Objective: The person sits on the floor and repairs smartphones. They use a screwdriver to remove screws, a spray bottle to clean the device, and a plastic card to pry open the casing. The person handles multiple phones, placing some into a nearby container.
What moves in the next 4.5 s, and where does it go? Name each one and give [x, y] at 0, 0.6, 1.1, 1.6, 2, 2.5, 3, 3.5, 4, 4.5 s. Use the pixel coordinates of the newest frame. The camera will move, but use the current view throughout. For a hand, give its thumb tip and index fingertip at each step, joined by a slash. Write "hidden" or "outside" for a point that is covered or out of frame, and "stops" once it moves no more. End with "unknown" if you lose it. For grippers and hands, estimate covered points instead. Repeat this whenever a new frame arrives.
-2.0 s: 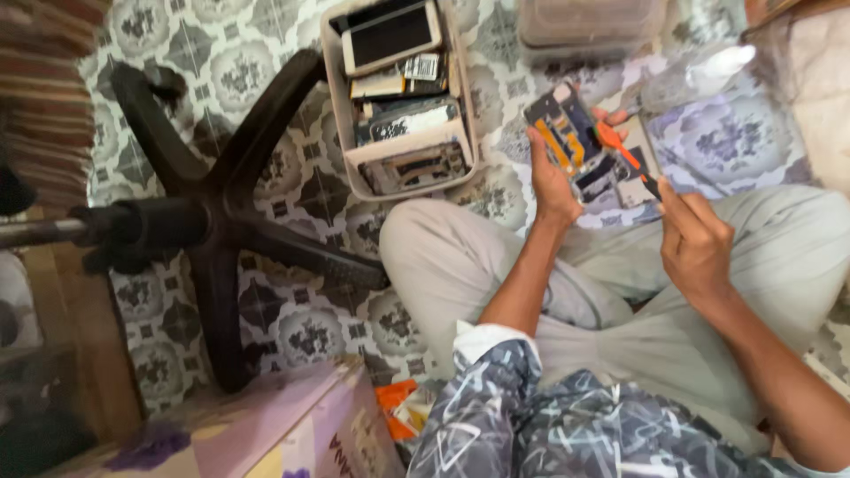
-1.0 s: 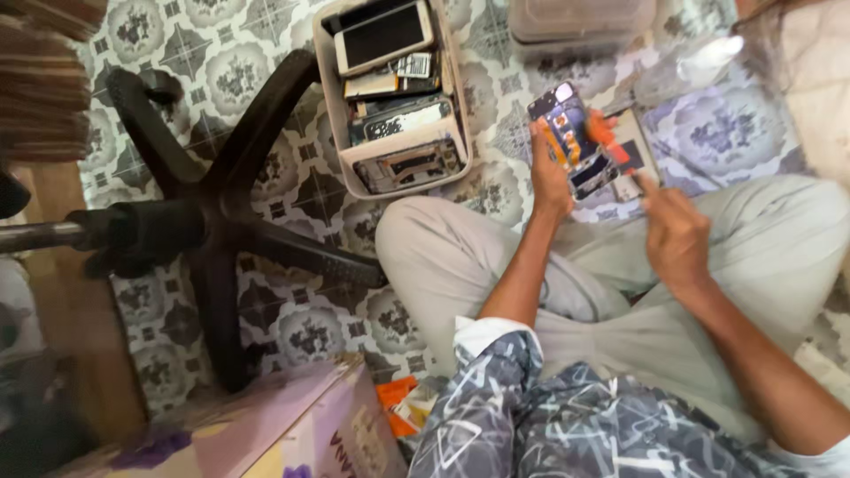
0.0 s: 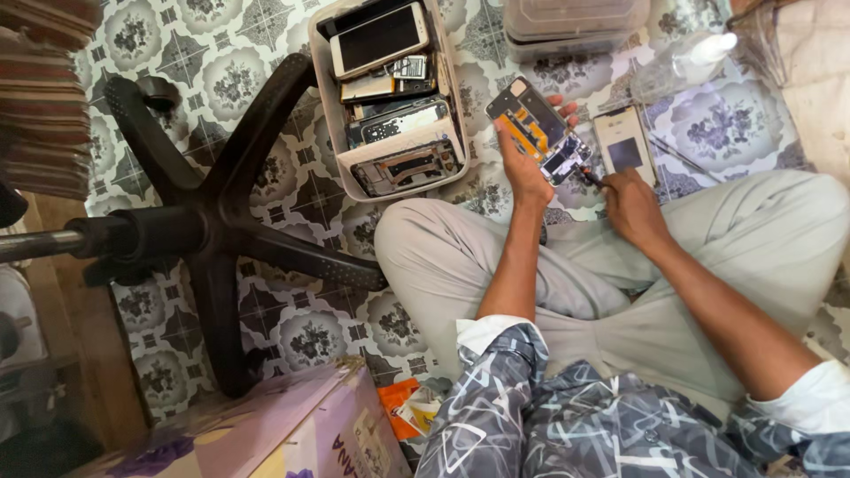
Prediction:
orange and black toothbrush: [588, 175] [561, 142] stops
white-front smartphone with orange flex cables: [538, 129] [540, 132] [547, 131] [567, 138] [593, 142] [577, 149] [598, 143] stops
rose-gold phone back cover: [624, 149] [622, 130] [622, 141] [682, 178] [667, 148] [613, 133] [599, 138] stops
left hand: [493, 122]/[540, 95] [522, 114]/[552, 103] [515, 114]/[557, 100] [529, 117]/[584, 110] [558, 121]/[600, 120] [557, 117]/[592, 116] [561, 120]/[627, 115] [601, 135]/[627, 117] [609, 136]/[633, 119] [593, 124]/[634, 125]
right hand: [608, 190]/[604, 180] [617, 172]/[642, 137] [660, 156]/[665, 158] [719, 164]/[721, 141] [726, 111]/[699, 100] [646, 172]/[653, 156] [633, 168]/[644, 163] [659, 168]/[645, 160] [597, 198]/[648, 138] [595, 204]/[645, 146]

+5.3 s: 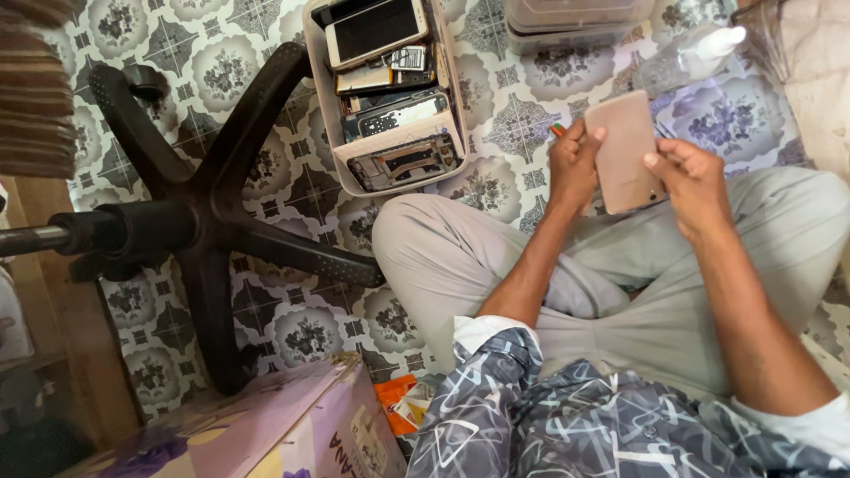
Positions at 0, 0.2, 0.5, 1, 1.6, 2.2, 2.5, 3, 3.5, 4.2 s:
white-front smartphone with orange flex cables: [626, 151] [623, 152] [626, 164] [632, 164] [627, 171] [669, 146] [721, 189] hidden hidden hidden
rose-gold phone back cover: [626, 151] [623, 152] [613, 172] hidden hidden hidden hidden hidden hidden hidden
left hand: [602, 131]/[606, 115] [607, 128]/[614, 116] [602, 127]/[627, 151] [614, 176]/[619, 159] [624, 147]/[624, 130] [636, 175]/[636, 160] [648, 189]/[651, 180] [569, 131]/[573, 118] [398, 94]/[385, 89] [384, 68]/[347, 79]
right hand: [647, 159]/[644, 149] [644, 155]/[640, 144] [664, 165]/[662, 161] [676, 141]/[680, 130] [652, 161]/[657, 145] [655, 191]/[654, 176] [682, 221]/[681, 206] [661, 217]/[661, 205] [624, 172]/[627, 161] [686, 166]/[695, 156]

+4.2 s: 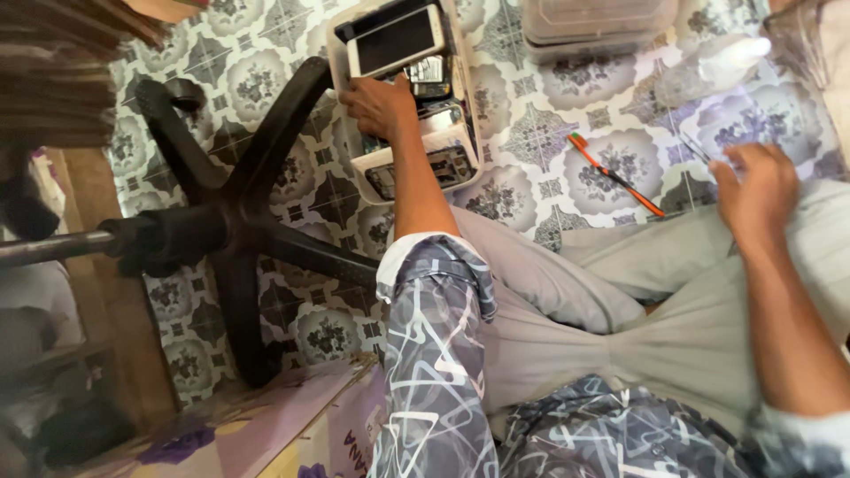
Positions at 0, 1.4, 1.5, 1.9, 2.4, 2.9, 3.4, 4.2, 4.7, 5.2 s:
thin metal tool: [699, 150] [691, 153] [703, 152] [635, 168] [611, 119] hidden hidden hidden [687, 237] outside
black opened smartphone with orange trim: [422, 88] [391, 105] [383, 112] [440, 86] [547, 152] [573, 155] [630, 159] [624, 215] [614, 196] [594, 189]
white phone battery with yellow edges: hidden [377, 90] [372, 92] [420, 63] [534, 128] [556, 136] [591, 168] [623, 243] [618, 239] [773, 167]
left hand: [403, 76]/[367, 87] [360, 92]/[316, 94] [352, 94]/[312, 84] [417, 97]/[392, 80] [521, 154]/[500, 134] [552, 163]/[520, 133] [540, 154]/[577, 159] [594, 169]/[651, 185] [580, 160]/[634, 171] [543, 144]/[623, 146]
right hand: [722, 179]/[732, 168] [681, 162]/[698, 161] [698, 159]/[705, 157] [613, 167]/[615, 163] [583, 113]/[588, 108] [566, 51]/[564, 53] [685, 179]/[684, 193] [644, 248]/[648, 210] [638, 223]/[647, 205] [815, 162]/[827, 162]

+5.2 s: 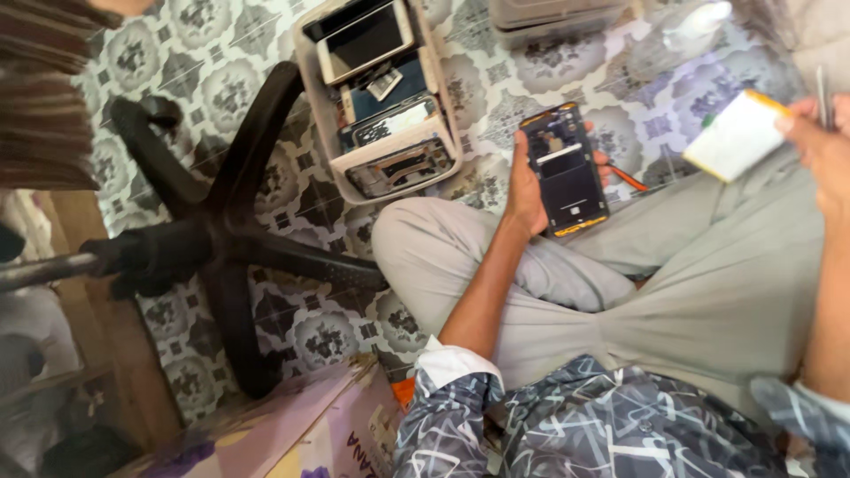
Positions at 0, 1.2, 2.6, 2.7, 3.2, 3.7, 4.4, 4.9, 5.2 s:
thin metal tool: [825, 101] [624, 152] [610, 207] [615, 195] [601, 153] [577, 146] [576, 134] [595, 139] [568, 147]
black opened smartphone with orange trim: [564, 170] [586, 179] [566, 167] [561, 156] [576, 172] [579, 173] [590, 183] [601, 180] [591, 179]
white phone battery with yellow edges: [738, 135] [720, 125] stops
left hand: [511, 131]/[588, 125] [544, 139]/[606, 134] [511, 138]/[583, 128] [510, 140]/[585, 131] [529, 143]/[600, 150] [543, 153]/[594, 141] [553, 154]/[606, 147] stops
right hand: [777, 127]/[788, 126] [633, 162]/[629, 157] [630, 232]/[618, 204] [636, 227]/[623, 207] [613, 161]/[602, 152] [594, 147]/[585, 143] [591, 142]/[580, 134] [613, 146]/[610, 137] [595, 149]/[587, 146]

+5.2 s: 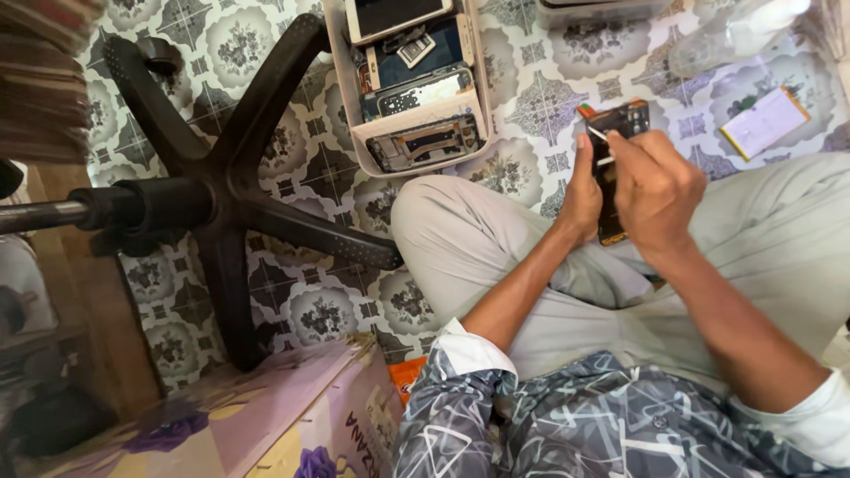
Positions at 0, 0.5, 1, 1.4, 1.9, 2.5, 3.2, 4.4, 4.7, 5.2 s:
thin metal tool: [600, 135] [592, 145] [595, 199] [590, 182] [598, 223] [632, 196] [605, 217] [629, 128] [627, 134] [622, 117]
black opened smartphone with orange trim: [611, 173] [599, 165] [600, 158] [599, 157] [593, 155] [576, 146] [573, 149] [601, 161] stops
left hand: [581, 140]/[629, 138] [564, 134]/[626, 137] [556, 128]/[627, 131] [552, 127]/[627, 129] [540, 120]/[618, 126] [524, 124]/[597, 115] [518, 130]/[596, 117] [554, 143]/[605, 130] [554, 139]/[615, 137] [556, 141]/[607, 123]
right hand: [628, 139]/[621, 136] [620, 162]/[608, 161] [622, 213]/[607, 197] [622, 199]/[605, 182] [620, 233]/[609, 219] [631, 227]/[619, 211] [630, 227]/[619, 214] [646, 176]/[634, 145] [643, 154]/[635, 147] [641, 131]/[633, 129]

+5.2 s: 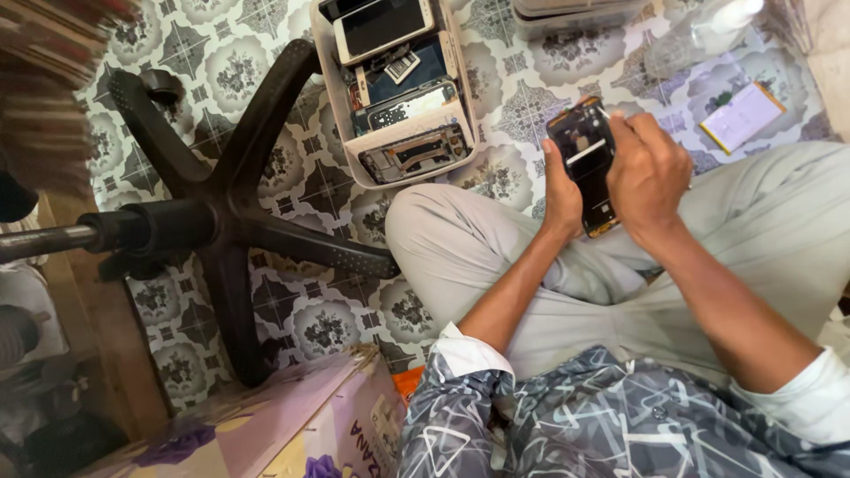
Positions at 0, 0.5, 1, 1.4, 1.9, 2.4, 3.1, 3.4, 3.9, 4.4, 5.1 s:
orange and black toothbrush: [621, 161] [621, 161] [621, 161] [621, 161] [621, 161] [621, 161] [621, 161] [621, 161] [611, 146] [609, 196] [638, 196]
thin metal tool: [607, 116] [569, 130] [569, 129] [575, 172] [582, 219] [620, 193] [649, 147] [640, 139] [649, 146] [660, 154] [660, 154]
black opened smartphone with orange trim: [588, 165] [586, 142] [585, 153] [579, 149] [566, 150] [559, 151] [544, 145] stops
left hand: [546, 142]/[596, 123] [552, 138]/[600, 123] [552, 138]/[601, 128] [525, 142]/[580, 122] [511, 133]/[595, 125] [498, 136]/[573, 118] [483, 135]/[564, 113] [473, 133]/[551, 109] [481, 127]/[562, 106] [478, 127]/[545, 93] [480, 130]/[554, 103]
right hand: [627, 128]/[619, 127] [598, 130]/[591, 127] [597, 138]/[586, 128] [595, 183]/[580, 163] [610, 237]/[584, 209] [634, 214]/[620, 199] [658, 147]/[651, 145] [652, 145]/[648, 143] [622, 166]/[629, 160] [656, 216]/[651, 203] [647, 234]/[637, 230]

